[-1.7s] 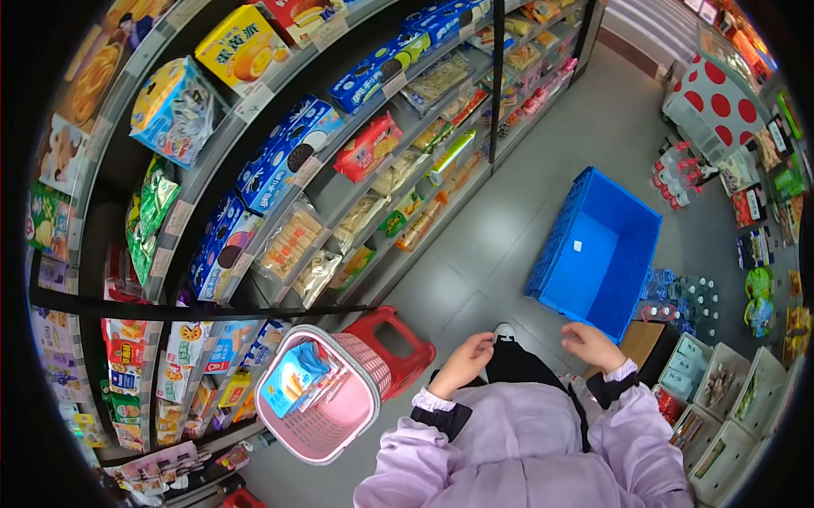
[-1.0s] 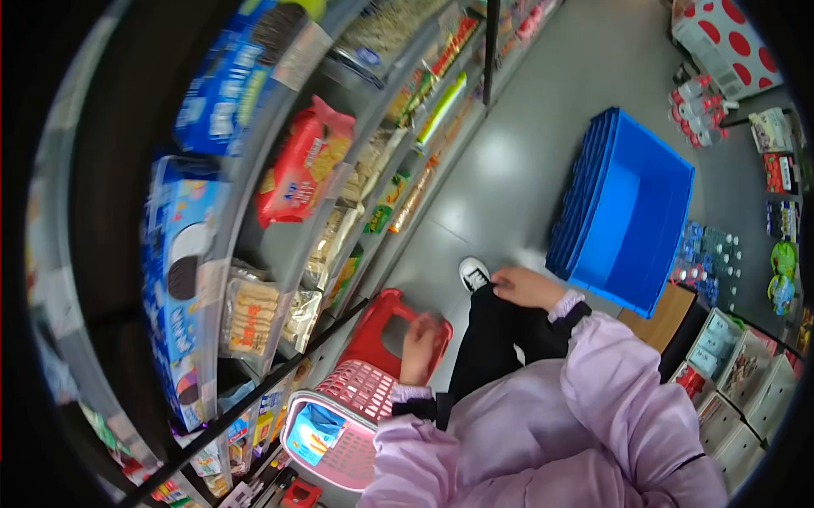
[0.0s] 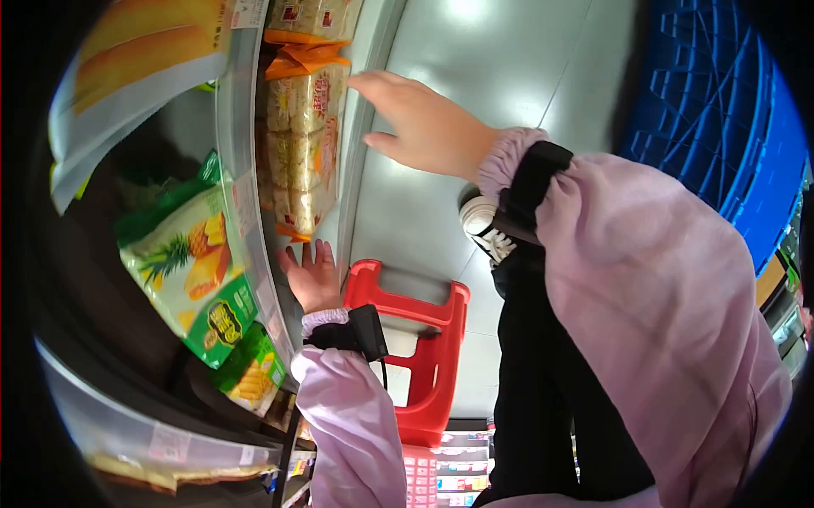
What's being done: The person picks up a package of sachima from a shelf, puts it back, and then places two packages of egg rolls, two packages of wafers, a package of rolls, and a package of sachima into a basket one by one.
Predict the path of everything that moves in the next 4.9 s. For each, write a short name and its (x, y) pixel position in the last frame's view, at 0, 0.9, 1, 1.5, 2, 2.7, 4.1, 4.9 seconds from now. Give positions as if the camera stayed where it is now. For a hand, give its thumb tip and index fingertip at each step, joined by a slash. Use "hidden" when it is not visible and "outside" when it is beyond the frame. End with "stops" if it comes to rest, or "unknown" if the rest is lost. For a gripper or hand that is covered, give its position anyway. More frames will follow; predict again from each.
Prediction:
orange-ended clear sachima package: (305, 146) (295, 171) (295, 170) (289, 168) (287, 163) (287, 142) (299, 200) (551, 448)
left hand: (281, 249)/(287, 245) (267, 227)/(278, 217) (264, 234)/(276, 222) (268, 266)/(277, 237) (254, 244)/(246, 224) (274, 216)/(261, 202) (275, 292)/(284, 254) (424, 501)/(446, 452)
right hand: (371, 136)/(355, 79) (315, 130)/(313, 114) (315, 136)/(312, 108) (313, 118)/(313, 89) (250, 103)/(239, 88) (269, 125)/(293, 64) (289, 159)/(308, 125) unknown

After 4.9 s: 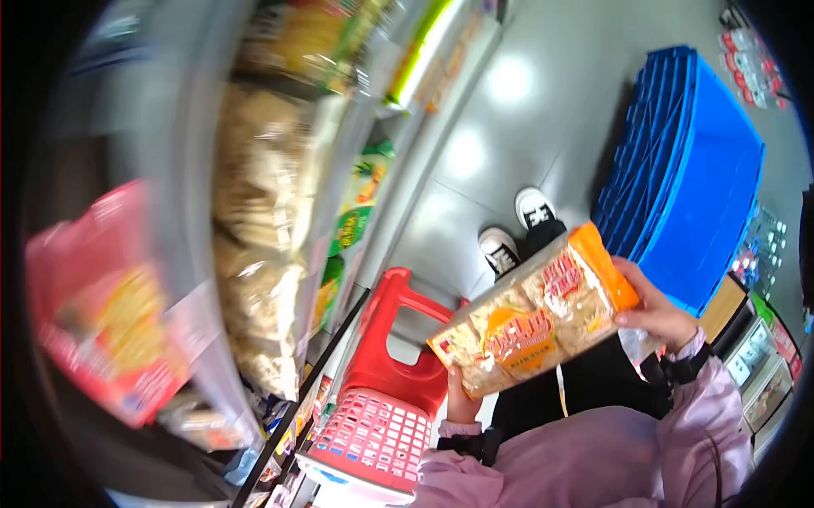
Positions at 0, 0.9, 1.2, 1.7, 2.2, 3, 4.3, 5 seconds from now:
orange-ended clear sachima package: (532, 314) outside outside outside outside (345, 506) (339, 370) (334, 354)
left hand: (449, 373)/(464, 349) outside outside outside outside outside/(345, 504) (321, 403)/(315, 392) (306, 389)/(303, 385)

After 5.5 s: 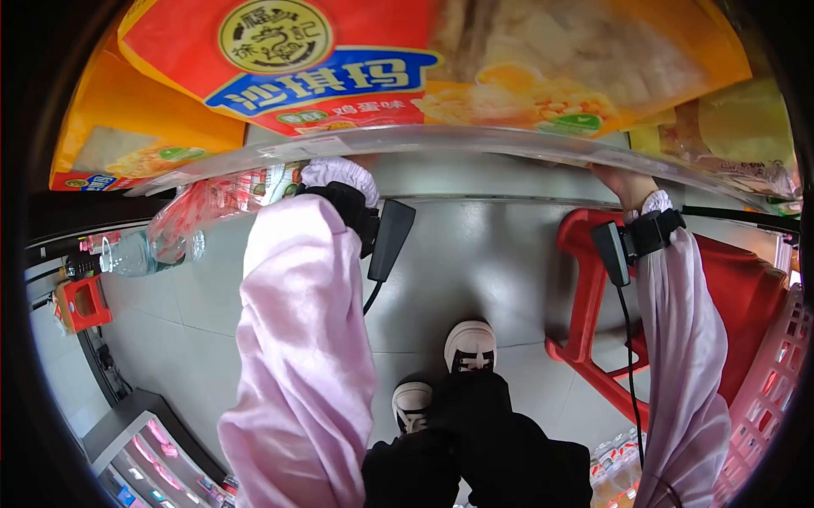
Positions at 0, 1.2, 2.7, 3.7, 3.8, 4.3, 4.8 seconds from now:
left hand: (364, 106)/(359, 93) (395, 166)/(367, 120) unknown
right hand: (583, 150)/(583, 140) (552, 186)/(575, 151) unknown

